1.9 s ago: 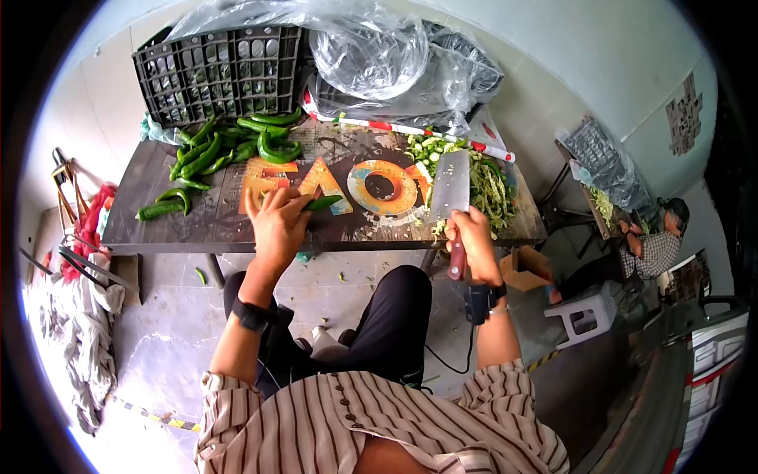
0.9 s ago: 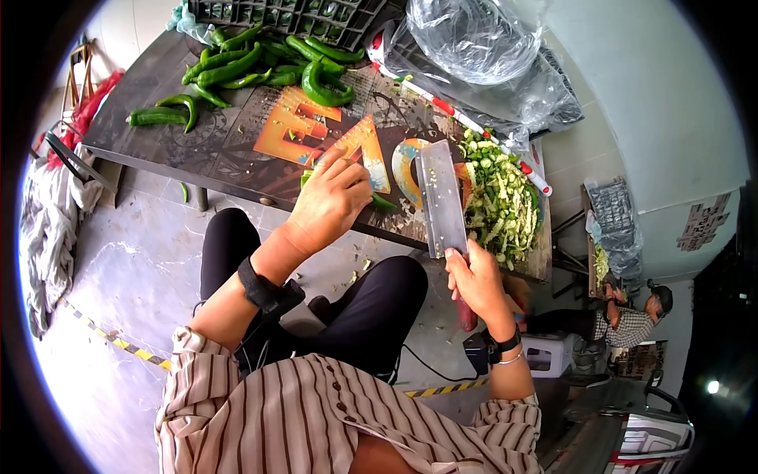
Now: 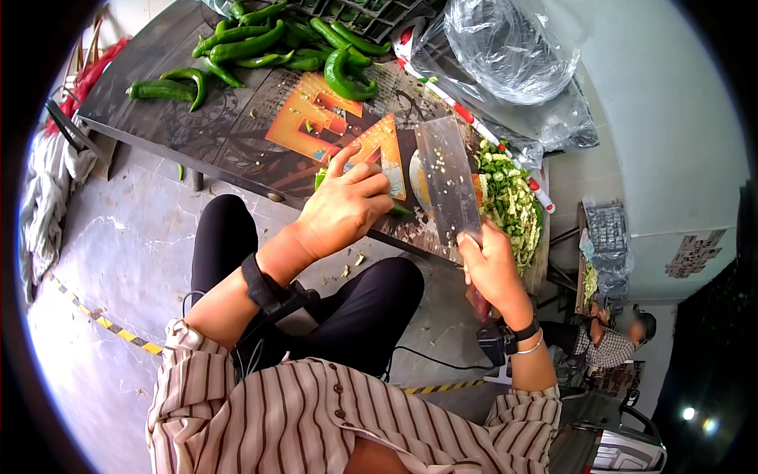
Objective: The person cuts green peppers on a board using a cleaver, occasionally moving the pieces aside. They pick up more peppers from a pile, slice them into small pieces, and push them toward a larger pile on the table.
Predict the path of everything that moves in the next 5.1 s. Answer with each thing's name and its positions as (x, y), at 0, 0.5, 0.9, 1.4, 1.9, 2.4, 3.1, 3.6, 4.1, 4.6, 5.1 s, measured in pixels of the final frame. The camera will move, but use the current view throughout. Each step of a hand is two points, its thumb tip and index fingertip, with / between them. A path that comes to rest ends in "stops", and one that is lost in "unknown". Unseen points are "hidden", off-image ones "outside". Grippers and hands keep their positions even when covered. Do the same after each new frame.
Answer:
cleaver with red-brown handle: (452, 199) (416, 184) (413, 181) (407, 181) (412, 167) (401, 178) (407, 182) (394, 157) (403, 181) (406, 153) (403, 182)
right hand: (459, 238)/(461, 238) (437, 224)/(441, 220) (436, 218)/(442, 216) (432, 219)/(439, 217) (430, 203)/(439, 204) (425, 217)/(431, 214) (431, 218)/(438, 216) (414, 193)/(422, 192) (429, 219)/(437, 219) (420, 187)/(428, 188) (427, 219)/(437, 219)

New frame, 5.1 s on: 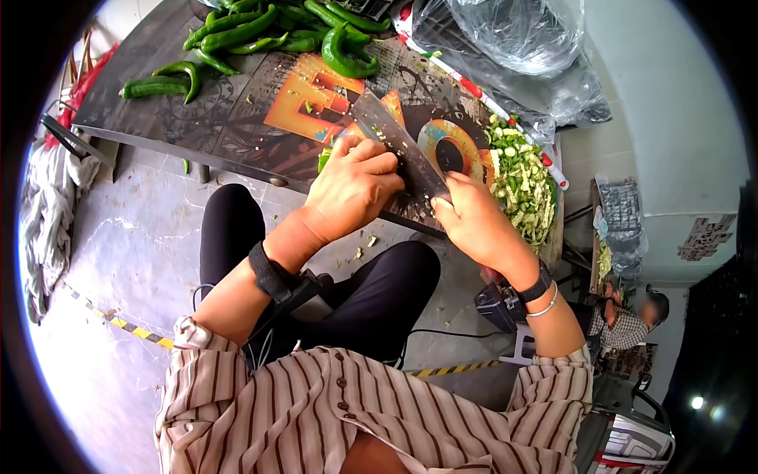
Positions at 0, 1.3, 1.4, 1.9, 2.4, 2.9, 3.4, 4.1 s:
cleaver with red-brown handle: (410, 159) (401, 149) (401, 148) (394, 139) (408, 151) (386, 125) (405, 151) (407, 148)
right hand: (437, 197)/(447, 196) (423, 191)/(433, 191) (423, 189)/(434, 189) (411, 180)/(419, 186) (428, 190)/(439, 192) (404, 162)/(417, 163) (426, 195)/(438, 202) (426, 192)/(439, 202)

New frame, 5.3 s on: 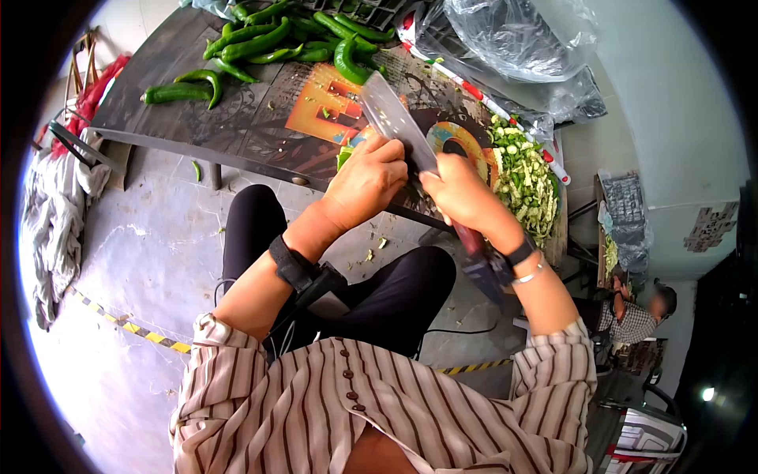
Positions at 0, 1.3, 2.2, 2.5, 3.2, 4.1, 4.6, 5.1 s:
cleaver with red-brown handle: (407, 139) (399, 125) (410, 128) (418, 133) (417, 145) (403, 125) (407, 148) (400, 121)
left hand: (402, 180)/(400, 178) (401, 175)/(405, 171) (387, 177)/(393, 170) (389, 173)/(393, 165) stops
right hand: (421, 176)/(436, 187) (415, 163)/(426, 167) (422, 159)/(429, 167) (432, 163)/(437, 169) (438, 174)/(446, 178) (417, 155)/(428, 161) (429, 182)/(440, 186) (416, 154)/(426, 158)

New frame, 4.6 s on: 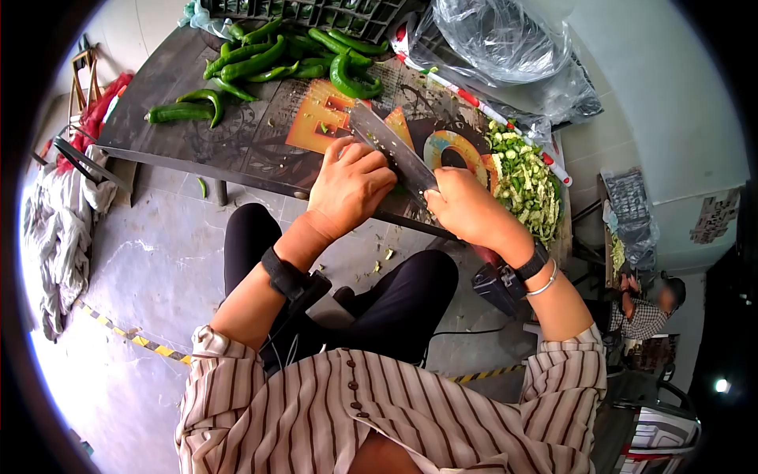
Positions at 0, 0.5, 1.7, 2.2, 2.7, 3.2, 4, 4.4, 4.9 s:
cleaver with red-brown handle: (404, 159) (395, 133) (399, 156) (388, 145) (395, 154) (386, 150) (389, 130) (388, 154) (390, 148)
left hand: (387, 184)/(389, 178) (388, 182)/(390, 176) (384, 184)/(385, 179) (370, 185)/(374, 180) stops
right hand: (427, 191)/(438, 195) (412, 164)/(423, 168) (418, 193)/(431, 202) (404, 182)/(419, 192) (415, 186)/(425, 193) (408, 186)/(422, 193) (405, 163)/(414, 170) (408, 187)/(421, 192) (414, 175)/(427, 178)

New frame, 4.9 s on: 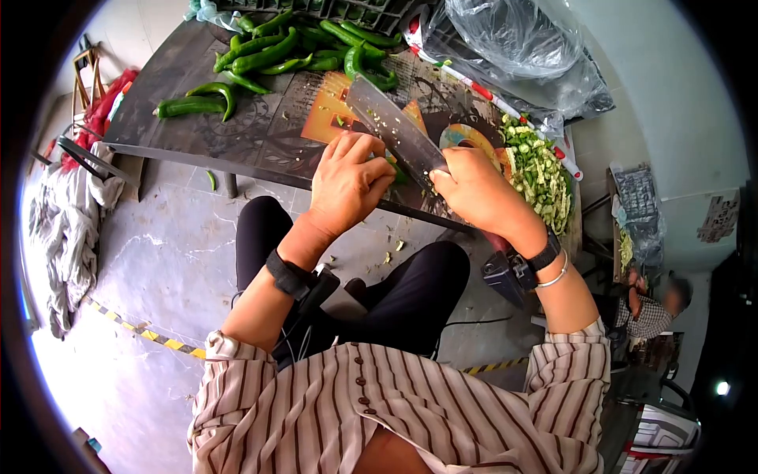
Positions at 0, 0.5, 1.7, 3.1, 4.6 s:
cleaver with red-brown handle: (407, 142) (387, 136) (400, 117) (466, 231) (422, 194)
right hand: (432, 170)/(445, 172) (411, 170)/(422, 174) (418, 151)/(421, 157) (460, 247)/(458, 253) (437, 221)/(442, 227)

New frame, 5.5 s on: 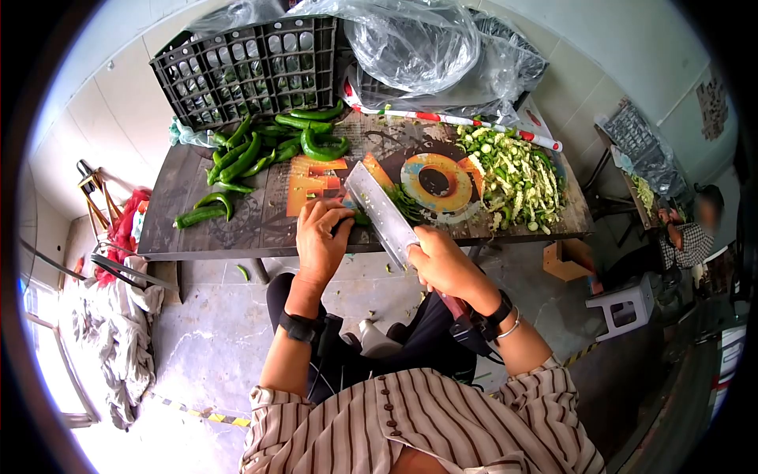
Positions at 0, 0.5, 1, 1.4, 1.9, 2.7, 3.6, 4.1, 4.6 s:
cleaver with red-brown handle: (388, 225) (378, 202) (371, 206) (361, 193) (350, 193) (345, 183) (349, 190) (327, 174) (336, 190)
right hand: (407, 245)/(414, 252) (400, 224)/(409, 227) (394, 223)/(401, 226) (385, 215)/(390, 214) (374, 220)/(386, 218) (362, 207)/(375, 206) (366, 204)/(381, 203) (343, 191)/(358, 193) (352, 200)/(368, 201)

